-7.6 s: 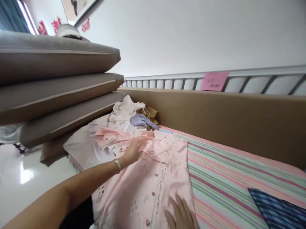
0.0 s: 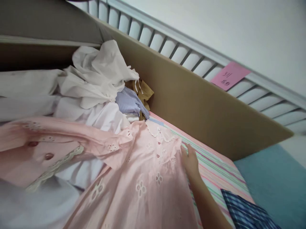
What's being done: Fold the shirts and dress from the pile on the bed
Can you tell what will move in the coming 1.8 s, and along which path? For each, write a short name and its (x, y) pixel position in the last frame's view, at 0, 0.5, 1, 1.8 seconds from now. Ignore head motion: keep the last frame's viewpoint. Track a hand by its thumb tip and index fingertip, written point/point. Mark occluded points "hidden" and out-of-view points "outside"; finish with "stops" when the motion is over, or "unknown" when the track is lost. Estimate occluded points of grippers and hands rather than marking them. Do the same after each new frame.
pink embroidered shirt: (141, 194) (132, 208) outside outside

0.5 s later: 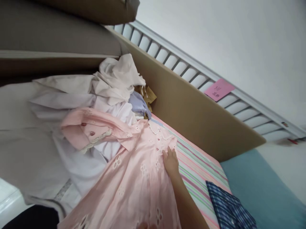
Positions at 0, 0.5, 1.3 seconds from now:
pink embroidered shirt: (138, 182) (129, 189) (130, 222)

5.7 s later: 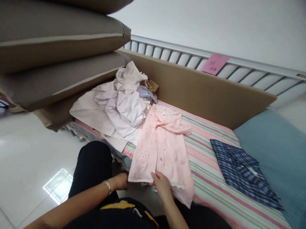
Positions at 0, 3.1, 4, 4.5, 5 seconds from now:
pink embroidered shirt: (162, 149) (161, 132) (159, 140) (158, 142) (157, 138)
left hand: (128, 187)/(127, 186) (156, 125)/(158, 129) (155, 141)/(155, 141) (156, 142)/(154, 142) (157, 130)/(160, 140)

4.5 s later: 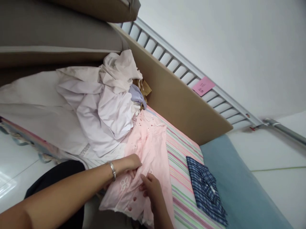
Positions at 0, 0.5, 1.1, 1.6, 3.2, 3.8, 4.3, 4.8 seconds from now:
pink embroidered shirt: (146, 165) (147, 164) (154, 171) (152, 173) (151, 187) outside (165, 196) (154, 159)
left hand: (143, 165)/(141, 166) (149, 153)/(150, 165) (152, 171)/(152, 149) (134, 189)/(132, 163) (127, 218)/(122, 209) outside (138, 195)/(139, 201) (142, 145)/(140, 141)
right hand: (141, 173)/(144, 180) (172, 163)/(160, 159) (163, 179)/(163, 163) (154, 188)/(154, 174) outside outside (209, 219)/(197, 212) unknown

